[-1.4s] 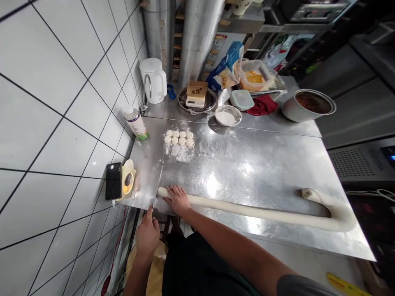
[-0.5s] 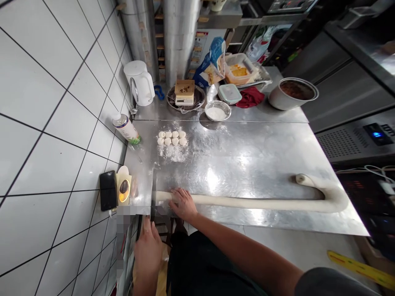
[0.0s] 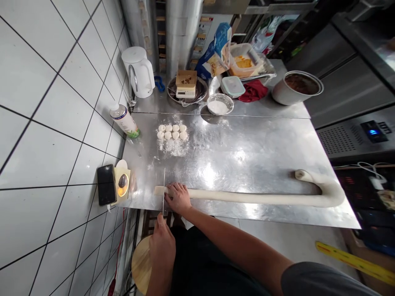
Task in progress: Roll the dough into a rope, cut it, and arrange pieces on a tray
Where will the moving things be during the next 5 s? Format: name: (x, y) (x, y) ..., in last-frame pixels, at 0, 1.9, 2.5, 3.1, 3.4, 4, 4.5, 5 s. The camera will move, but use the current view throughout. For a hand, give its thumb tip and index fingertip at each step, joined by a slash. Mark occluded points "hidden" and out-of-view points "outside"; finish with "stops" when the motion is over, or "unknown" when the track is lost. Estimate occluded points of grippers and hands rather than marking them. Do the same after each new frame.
cleaver with wooden handle: (164, 192) hidden (187, 195) (187, 194) (193, 195) (201, 199) (211, 197) (213, 201)
right hand: (166, 194)/(167, 188) (177, 196)/(177, 188) (189, 198)/(189, 190) (190, 198)/(188, 191) (202, 200)/(201, 191) (202, 200)/(200, 193) (214, 202)/(213, 194) (214, 202)/(212, 194)

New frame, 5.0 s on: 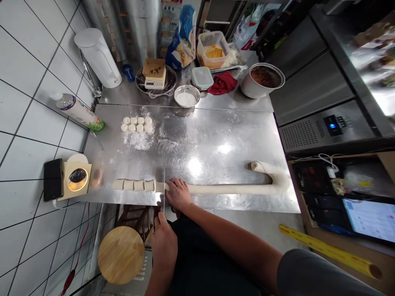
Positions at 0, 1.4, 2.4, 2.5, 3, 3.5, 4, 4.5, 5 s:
cleaver with wooden handle: (164, 189) (176, 188) (187, 188) (188, 188) (200, 194) (199, 197) (208, 193) (211, 198) (222, 195)
left hand: (162, 223)/(162, 215) (177, 220)/(175, 211) unknown
right hand: (167, 190)/(166, 183) (178, 193)/(177, 185) (189, 194)/(188, 186) (190, 195)/(189, 186) (200, 195)/(199, 187) (200, 195)/(198, 188) (212, 197)/(210, 189) (212, 197)/(209, 190) (224, 199)/(222, 191)

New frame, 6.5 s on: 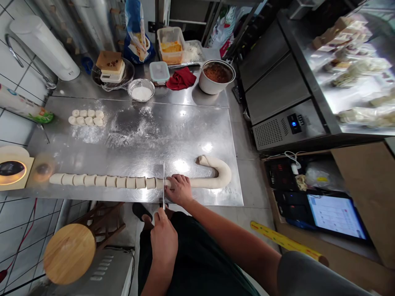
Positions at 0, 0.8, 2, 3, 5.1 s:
cleaver with wooden handle: (164, 184) (174, 184) (186, 186) (197, 187) (141, 119)
long dough rope: (209, 183) (209, 183) (209, 183) (209, 183) (157, 169)
left hand: (164, 217)/(165, 213) (176, 218)/(175, 213) (193, 221)/(193, 218) (207, 221)/(205, 217) (138, 133)/(145, 132)
right hand: (168, 186)/(167, 180) (180, 188)/(179, 180) (190, 188)/(188, 181) (201, 189)/(200, 181) (161, 157)/(161, 144)

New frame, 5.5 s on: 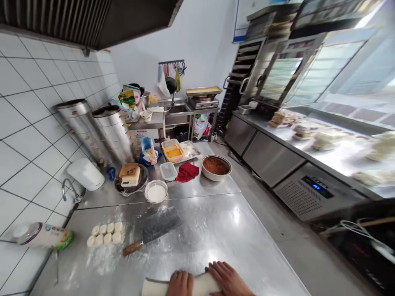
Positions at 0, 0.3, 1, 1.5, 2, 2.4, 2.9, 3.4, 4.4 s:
long dough rope: (196, 285) (193, 280) (194, 271) (193, 272) (188, 260) (187, 251) (184, 265) (186, 265) (183, 265)
left hand: (196, 291)/(195, 277) (197, 287)/(190, 267) (175, 283)/(172, 262) (195, 278)/(191, 256) (177, 258)/(175, 238) (165, 259)/(163, 238) (151, 275)/(150, 263) (146, 274)/(145, 260) (150, 274)/(149, 259)
right hand: outside/(203, 271) (207, 287)/(204, 263) (229, 275)/(225, 260) (202, 276)/(197, 256) (202, 263)/(200, 238) (208, 261)/(208, 236) (220, 271)/(217, 255) (230, 273)/(230, 257) (189, 274)/(189, 258)

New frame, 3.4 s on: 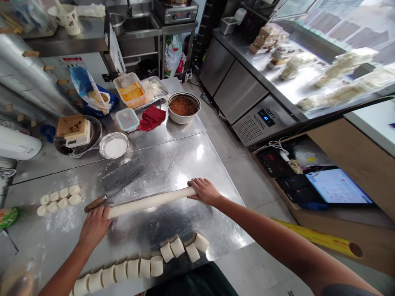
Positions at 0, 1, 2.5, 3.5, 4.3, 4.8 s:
cleaver with wooden handle: (120, 179) (120, 179) (120, 179) (120, 179) (101, 204) (97, 197)
long dough rope: (151, 201) (153, 201) (148, 204) (159, 195) (170, 193) (170, 193)
left hand: (114, 217)/(112, 207) (119, 215)/(117, 205) (172, 202)/(167, 189) (101, 205)/(104, 194) (95, 241)/(93, 228) (79, 239)/(83, 226)
right hand: (189, 197)/(190, 186) (153, 207)/(154, 195) (184, 202)/(184, 186) (157, 212)/(156, 196) (110, 219)/(112, 204) (110, 219)/(111, 204)

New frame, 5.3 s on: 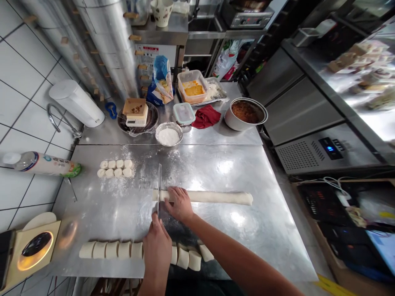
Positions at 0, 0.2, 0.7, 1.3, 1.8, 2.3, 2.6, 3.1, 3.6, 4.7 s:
cleaver with wooden handle: (159, 189) (161, 190) (162, 190) (165, 188) (171, 192) (176, 187) (181, 191) (182, 185) (194, 195) (204, 194)
left hand: (159, 221)/(155, 212) (160, 223)/(157, 213) (160, 229)/(158, 216) (165, 225)/(162, 214) (172, 230)/(170, 215) (179, 225)/(174, 213) (186, 230)/(182, 217) (186, 219)/(182, 208) (203, 236)/(198, 220) (217, 234)/(212, 221)
right hand: (167, 198)/(166, 191) (164, 198)/(165, 191) (164, 198)/(163, 190) (176, 199)/(174, 189) (174, 200)/(173, 192) (188, 200)/(186, 190) (187, 201)/(185, 192) (190, 202)/(188, 191) (199, 202)/(197, 193) (210, 203)/(209, 193)

